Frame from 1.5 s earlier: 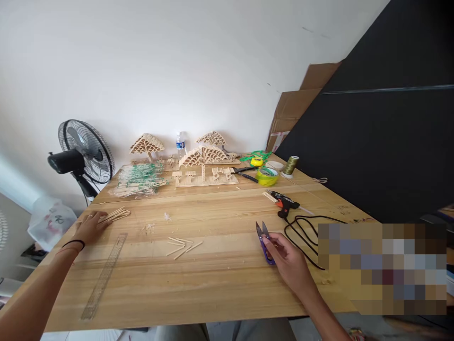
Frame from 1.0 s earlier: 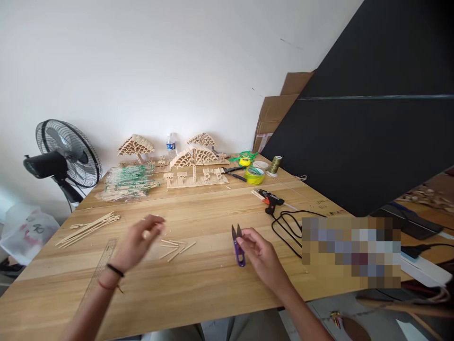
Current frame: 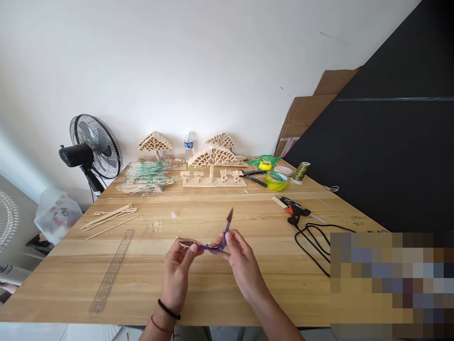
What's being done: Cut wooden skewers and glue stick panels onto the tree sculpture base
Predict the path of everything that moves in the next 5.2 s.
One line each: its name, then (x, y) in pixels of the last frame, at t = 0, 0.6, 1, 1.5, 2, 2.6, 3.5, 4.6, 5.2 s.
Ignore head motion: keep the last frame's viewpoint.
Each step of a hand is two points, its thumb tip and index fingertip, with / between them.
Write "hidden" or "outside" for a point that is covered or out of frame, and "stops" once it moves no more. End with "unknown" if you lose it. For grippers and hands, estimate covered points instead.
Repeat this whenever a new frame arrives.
purple thread snips: (219, 247) (216, 202) (201, 193) (197, 192) (194, 196) (195, 193) (200, 207) (277, 255) (278, 256)
bunch of short cut sticks: (187, 242) (187, 242) (187, 242) (187, 242) (187, 242) (187, 242) (187, 242) (195, 247) (191, 240)
left hand: (196, 246)/(199, 247) (157, 207)/(158, 211) (158, 208)/(160, 215) (157, 208)/(160, 214) (156, 208)/(160, 211) (156, 209)/(160, 211) (159, 207)/(161, 212) (176, 251)/(187, 249) (183, 239)/(188, 241)
right hand: (229, 230)/(224, 238) (206, 195)/(206, 196) (192, 196)/(193, 192) (189, 191)/(190, 192) (187, 196)/(187, 198) (188, 191)/(189, 191) (194, 209)/(194, 212) (265, 230)/(264, 241) (267, 232)/(261, 241)

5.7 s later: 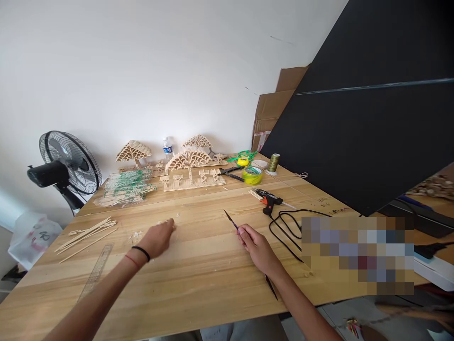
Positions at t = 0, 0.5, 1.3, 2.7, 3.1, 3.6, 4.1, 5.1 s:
purple thread snips: (252, 250) (252, 247) (250, 247) (249, 249) (246, 248) (246, 249) (246, 251) (159, 213)
bunch of short cut sticks: (171, 225) (155, 193) (160, 188) (169, 189) stops
clump of whitish scraps: (157, 226) (157, 226) (157, 226) (157, 226) (157, 226) (165, 230) (174, 230) (174, 230)
left hand: (171, 229)/(171, 233) (162, 199)/(159, 196) (166, 191)/(161, 191) (172, 190)/(167, 184) (153, 211)/(155, 208) (166, 237)/(166, 226) (137, 229)/(140, 227) (130, 230)/(130, 229)
right hand: (239, 228)/(238, 238) (238, 225)/(240, 239) (238, 225)/(238, 238) (236, 225)/(232, 225) (236, 227)/(229, 224) (235, 229)/(230, 227) (232, 231)/(229, 230) (153, 216)/(144, 222)

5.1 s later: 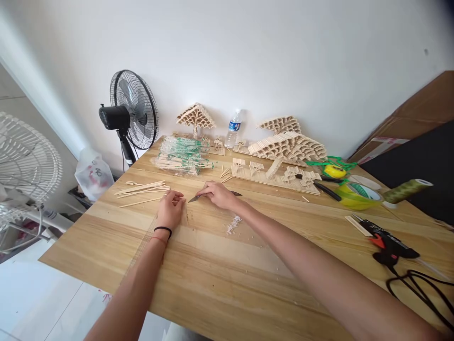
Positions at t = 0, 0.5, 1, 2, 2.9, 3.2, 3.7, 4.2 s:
purple thread snips: (214, 192) (220, 200) (236, 204) (260, 204) (321, 221) (314, 243) (341, 238) (338, 233)
left hand: (182, 199)/(183, 198) (181, 200)/(187, 199) (185, 202)/(188, 199) (192, 202)/(190, 202) (192, 199)/(190, 199) (193, 199)/(191, 196) (225, 201)/(222, 202) (225, 201)/(220, 204)
right hand: (206, 192)/(195, 195) (212, 203)/(204, 207) (226, 205)/(221, 210) (250, 202)/(240, 200) (304, 209)/(290, 203) (299, 230)/(284, 221) (328, 223)/(316, 214) (323, 220)/(308, 210)

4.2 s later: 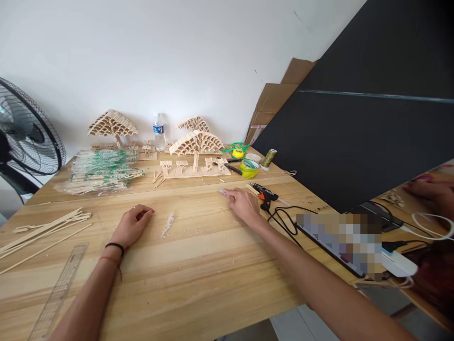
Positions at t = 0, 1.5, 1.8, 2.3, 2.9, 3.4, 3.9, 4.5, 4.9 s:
purple thread snips: (240, 204) (229, 203) (235, 214) (234, 233) (230, 230) (229, 228) (221, 228) (213, 242) (233, 241)
right hand: (231, 197)/(223, 193) (222, 198)/(211, 191) (228, 209)/(217, 201) (227, 222)/(216, 211) (222, 220)/(212, 210) (219, 218)/(211, 208) (210, 223)/(202, 212) (208, 229)/(198, 219) (226, 228)/(217, 217)

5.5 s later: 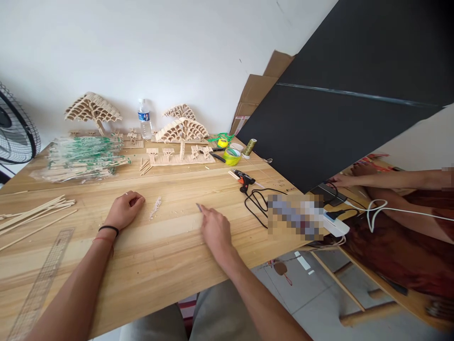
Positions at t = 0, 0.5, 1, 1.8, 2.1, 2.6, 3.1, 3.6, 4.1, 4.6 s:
purple thread snips: (214, 227) (236, 235) (242, 232) (211, 208) (210, 211) (209, 212) (230, 205) (257, 231) (233, 274) (218, 277)
left hand: (145, 199)/(143, 204) (146, 199)/(143, 204) (145, 199)/(143, 204) (214, 236)/(210, 239) (210, 233)/(206, 242) (210, 232)/(208, 240) (182, 221)/(184, 223) (167, 212)/(172, 213) (226, 290)/(230, 280) (215, 298)/(222, 282)
right hand: (209, 214)/(202, 207) (228, 216)/(223, 208) (234, 210)/(229, 204) (206, 180)/(201, 176) (204, 182)/(198, 177) (203, 187)/(196, 181) (226, 184)/(224, 183) (240, 212)/(242, 210) (227, 245)/(227, 247) (215, 249)/(214, 254)

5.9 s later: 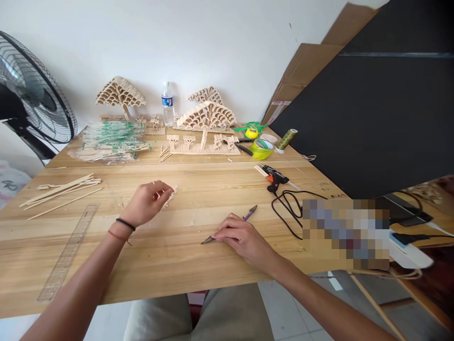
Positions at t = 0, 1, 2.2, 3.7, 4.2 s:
purple thread snips: (231, 228) (242, 210) (245, 201) (229, 202) (223, 202)
left hand: (172, 191)/(171, 197) (157, 181)/(158, 186) stops
right hand: (217, 235)/(210, 241) (233, 219)/(228, 222) (236, 211)/(233, 217) (220, 210)/(218, 216) (212, 207)/(210, 214)

